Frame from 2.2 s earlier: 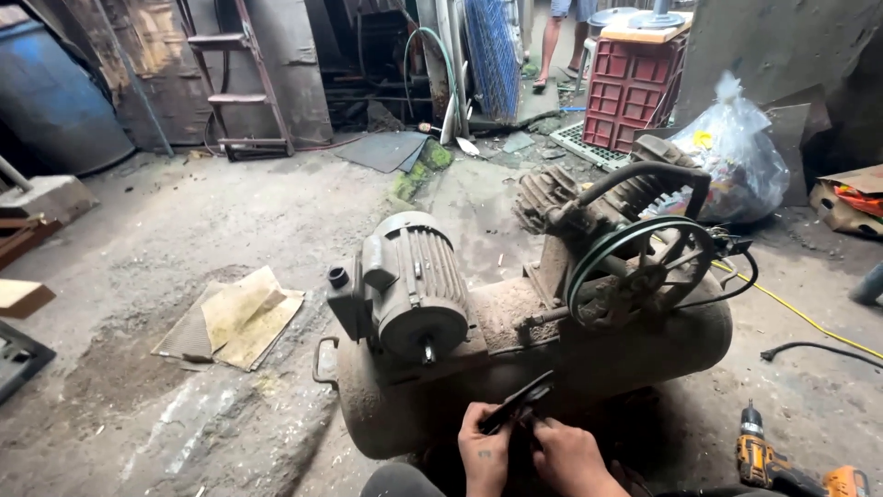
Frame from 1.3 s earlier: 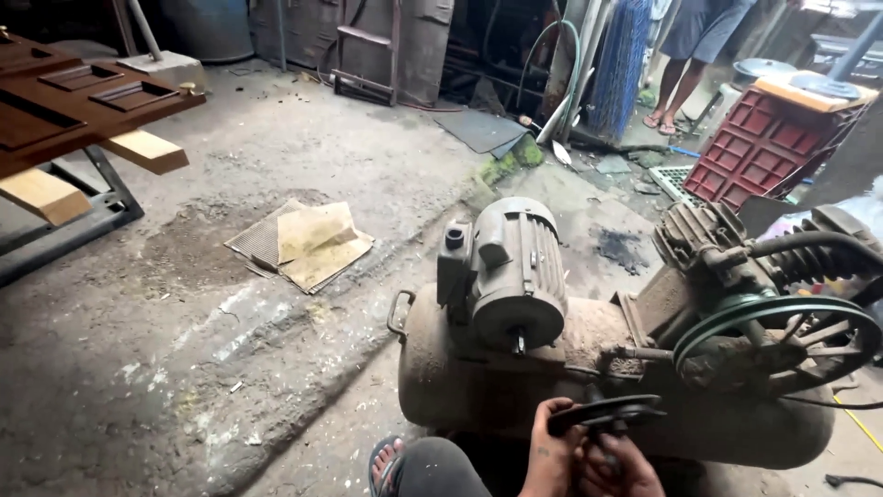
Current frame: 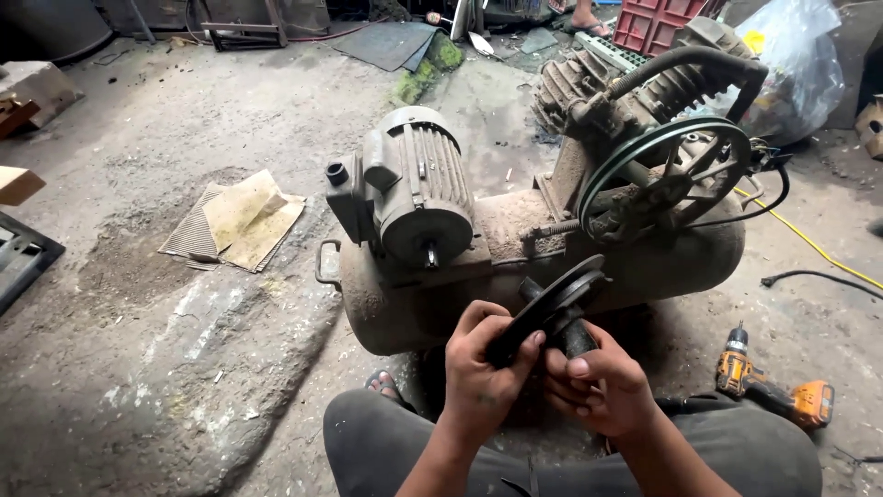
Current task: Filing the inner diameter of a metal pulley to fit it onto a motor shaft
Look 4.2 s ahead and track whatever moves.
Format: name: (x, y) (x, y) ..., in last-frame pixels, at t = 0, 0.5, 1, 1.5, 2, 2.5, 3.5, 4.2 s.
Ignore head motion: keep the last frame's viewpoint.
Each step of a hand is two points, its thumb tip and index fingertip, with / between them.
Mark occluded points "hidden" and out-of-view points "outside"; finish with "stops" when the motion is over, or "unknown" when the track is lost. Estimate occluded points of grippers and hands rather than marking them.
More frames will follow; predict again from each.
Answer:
black metal pulley: (548, 306) (520, 301) (460, 295) (457, 284) (439, 282) (438, 285) (533, 292) (543, 270)
gray metal file: (571, 334) (515, 327) (467, 334) (470, 317) (516, 341) (448, 334) hidden (553, 301)
left hand: (536, 333)/(528, 331) (490, 282)/(476, 314) (414, 272)/(423, 302) (417, 264)/(419, 297) (402, 274)/(406, 286) (407, 285)/(419, 288) (551, 298)/(532, 261) (540, 276)/(527, 273)
right hand: (566, 367)/(557, 360) (511, 357)/(515, 352) (459, 352)/(455, 338) (471, 347)/(476, 339) (521, 373)/(509, 334) (445, 355)/(437, 308) (538, 326)/(533, 325) (542, 323)/(544, 314)

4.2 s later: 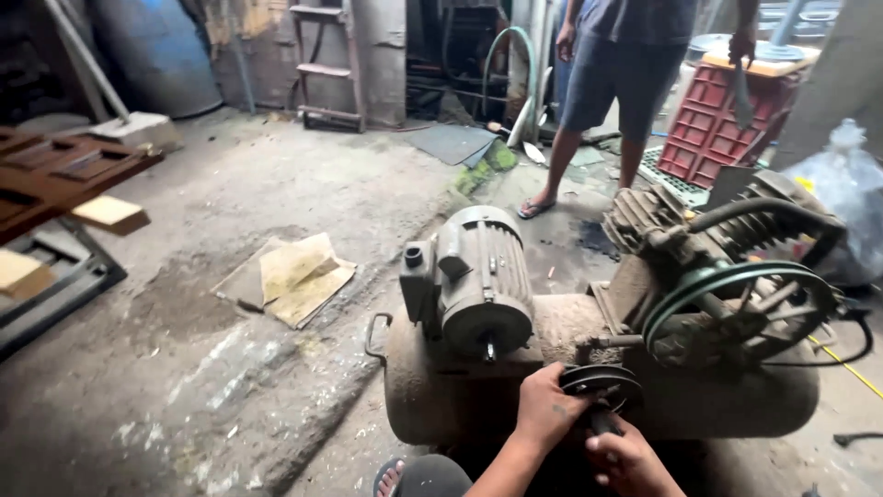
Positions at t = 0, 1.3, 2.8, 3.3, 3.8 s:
black metal pulley: (600, 387) (568, 360) (615, 387) (608, 388) (595, 384)
gray metal file: (603, 421) (579, 387) hidden (606, 414) (597, 411)
left hand: (597, 393)/(582, 386) (552, 365)/(542, 378) (614, 388)/(588, 396) (613, 396)/(589, 379) (588, 384)/(570, 393)
right hand: (588, 444)/(591, 433) (584, 389)/(592, 411) unknown

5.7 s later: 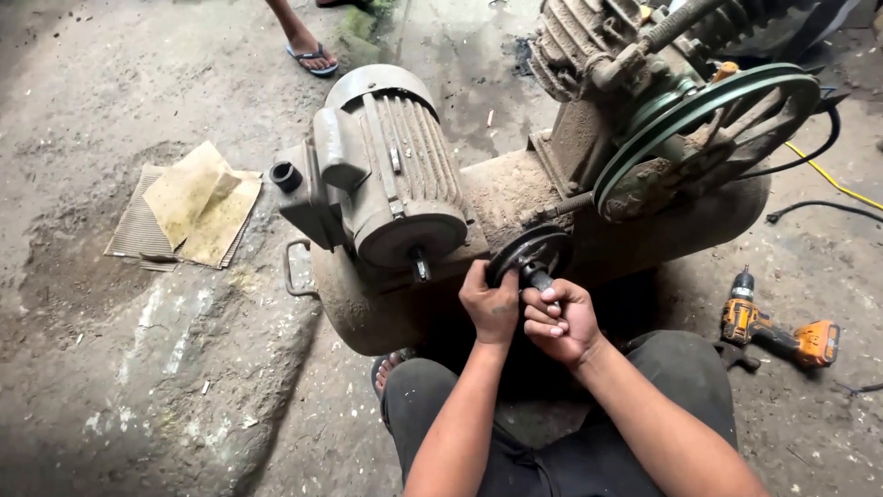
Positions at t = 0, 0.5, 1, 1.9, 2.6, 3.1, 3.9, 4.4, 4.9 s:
black metal pulley: (530, 258) (545, 247) (526, 252) (532, 270) (542, 253) (516, 255) (513, 314) (482, 338) (469, 327)
gray metal file: (542, 283) (558, 269) (541, 286) (536, 295) (550, 278) (524, 284) (606, 317) (498, 351) hidden
left hand: (508, 261)/(500, 273) (527, 261)/(511, 251) (527, 253)/(511, 266) (541, 266)/(525, 267) (533, 252)/(515, 270) (518, 252)/(501, 265) (519, 303)/(491, 319) (475, 319)/(451, 353) (471, 329)/(444, 349)
right hand: (546, 297)/(553, 294) (548, 285)/(560, 286) (544, 304)/(547, 300) (528, 313)/(535, 309) (551, 292)/(565, 301) (524, 309)/(520, 298) (605, 338)/(602, 305) (510, 380)/(494, 344) (499, 372)/(477, 343)

